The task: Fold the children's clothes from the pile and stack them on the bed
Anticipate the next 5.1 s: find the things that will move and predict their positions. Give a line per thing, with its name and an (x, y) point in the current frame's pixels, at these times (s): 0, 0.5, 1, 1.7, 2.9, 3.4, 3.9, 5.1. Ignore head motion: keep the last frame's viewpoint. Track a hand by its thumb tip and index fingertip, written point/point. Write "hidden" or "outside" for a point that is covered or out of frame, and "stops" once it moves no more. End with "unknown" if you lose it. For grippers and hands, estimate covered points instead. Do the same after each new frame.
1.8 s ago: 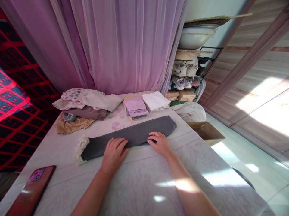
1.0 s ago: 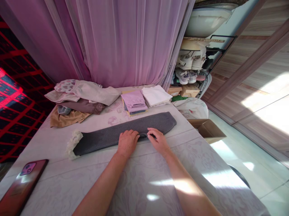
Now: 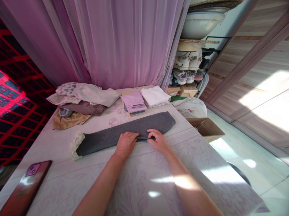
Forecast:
left hand: (136, 139)/(139, 136) (137, 141)/(138, 138) (134, 142)/(137, 138) (125, 140)/(129, 139) (107, 145)/(116, 139) (107, 145)/(117, 138) (114, 146)/(117, 139) (104, 142)/(103, 135)
right hand: (150, 139)/(148, 139) (149, 138)/(147, 138) (147, 139)/(144, 137) (150, 139)/(144, 137) (153, 142)/(145, 139) (125, 127)/(124, 124) (123, 127)/(126, 128) (123, 124)/(123, 123)

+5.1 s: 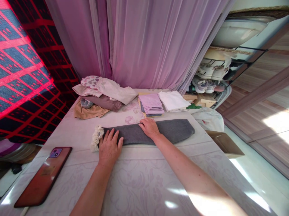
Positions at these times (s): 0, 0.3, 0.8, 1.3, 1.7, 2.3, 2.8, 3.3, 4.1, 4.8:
left hand: (122, 138)/(120, 131) (120, 138)/(118, 131) (125, 140)/(123, 131) (123, 140)/(121, 131) (124, 139)/(122, 130) (119, 144)/(119, 136) (113, 161)/(112, 150) (111, 168)/(110, 156) (88, 147)/(88, 147) (99, 139)/(95, 139)
right hand: (140, 124)/(139, 123) (135, 133)/(133, 126) (133, 136)/(134, 127) (171, 127)/(172, 121) (171, 129)/(170, 123) (169, 149)/(168, 139) (171, 154)/(169, 145) (173, 158)/(171, 150) (173, 161)/(169, 153) (162, 148)/(157, 140)

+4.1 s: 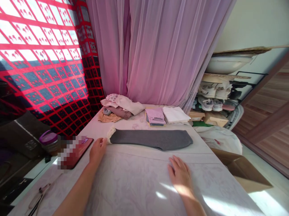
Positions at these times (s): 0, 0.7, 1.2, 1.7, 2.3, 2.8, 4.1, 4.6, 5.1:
dark grey leggings with lace cuffs: (149, 138) (148, 137) (146, 137) (146, 138) (143, 140) (144, 139) (156, 140) (162, 141) (161, 143)
left hand: (104, 138)/(104, 140) (112, 135)/(109, 135) (113, 134)/(108, 132) (112, 134)/(110, 132) (106, 132)/(103, 130) (115, 123)/(104, 117) (136, 145)/(140, 135) (143, 146)/(148, 136) (145, 150)/(149, 138)
right hand: (170, 166)/(168, 160) (161, 152)/(158, 146) (161, 151)/(159, 145) (187, 139)/(193, 142) (181, 144)/(186, 139) (144, 151)/(143, 145) (167, 130)/(169, 126) (178, 135)/(179, 128) (177, 138)/(179, 129)

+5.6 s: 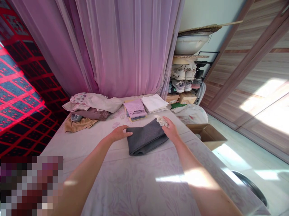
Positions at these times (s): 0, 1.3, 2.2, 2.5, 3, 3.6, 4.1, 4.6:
dark grey leggings with lace cuffs: (146, 137) (144, 139) (143, 139) (143, 139) (144, 136) (144, 135) (142, 121) (121, 100)
right hand: (163, 126)/(162, 117) (150, 127)/(147, 117) (149, 130)/(148, 124) (137, 137)/(136, 129) (125, 152)/(129, 140) (127, 151)/(131, 141) (145, 117)/(141, 117) (130, 83)/(126, 82)

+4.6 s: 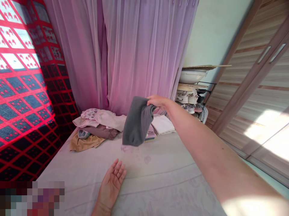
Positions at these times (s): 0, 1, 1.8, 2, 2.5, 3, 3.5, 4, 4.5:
dark grey leggings with lace cuffs: (138, 121) (143, 124) (143, 126) (142, 126) (145, 127) stops
light beige ribbed pants: (111, 120) (111, 120) (111, 120) (111, 120) (111, 120) (111, 120) (111, 120) (117, 122) (113, 138)
left hand: (114, 168)/(117, 159) (115, 167)/(118, 159) (115, 167)/(118, 159) (115, 167)/(118, 160) (114, 166)/(117, 158) (114, 144)/(115, 142) (113, 125)/(113, 125) (114, 123)/(114, 122) (97, 145)/(100, 151)
right hand: (148, 106)/(144, 104) (153, 128)/(146, 126) (138, 134)/(139, 129) (139, 134)/(139, 130) (146, 157)/(143, 152) (149, 157)/(144, 155) stops

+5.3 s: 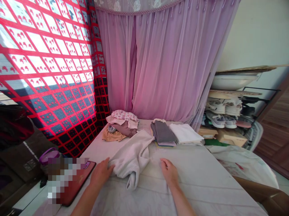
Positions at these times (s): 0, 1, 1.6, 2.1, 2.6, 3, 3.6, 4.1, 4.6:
light beige ribbed pants: (133, 156) (155, 160) (166, 165) (170, 170) (169, 177) (169, 178) (166, 172) (165, 172) (160, 173)
left hand: (113, 165)/(110, 160) (131, 157)/(131, 154) (140, 148)/(134, 144) (129, 164)/(129, 152) (138, 150)/(140, 141) (137, 145)/(137, 149) (132, 144)/(132, 144) (127, 162)/(129, 157) (108, 183)/(110, 186)
right hand: (163, 162)/(159, 160) (171, 151)/(169, 146) (196, 168)/(198, 166) (204, 165)/(205, 162) (201, 167)/(200, 164) (201, 167)/(200, 165) (198, 162)/(200, 160) (195, 171)/(199, 166) (201, 170)/(207, 168)

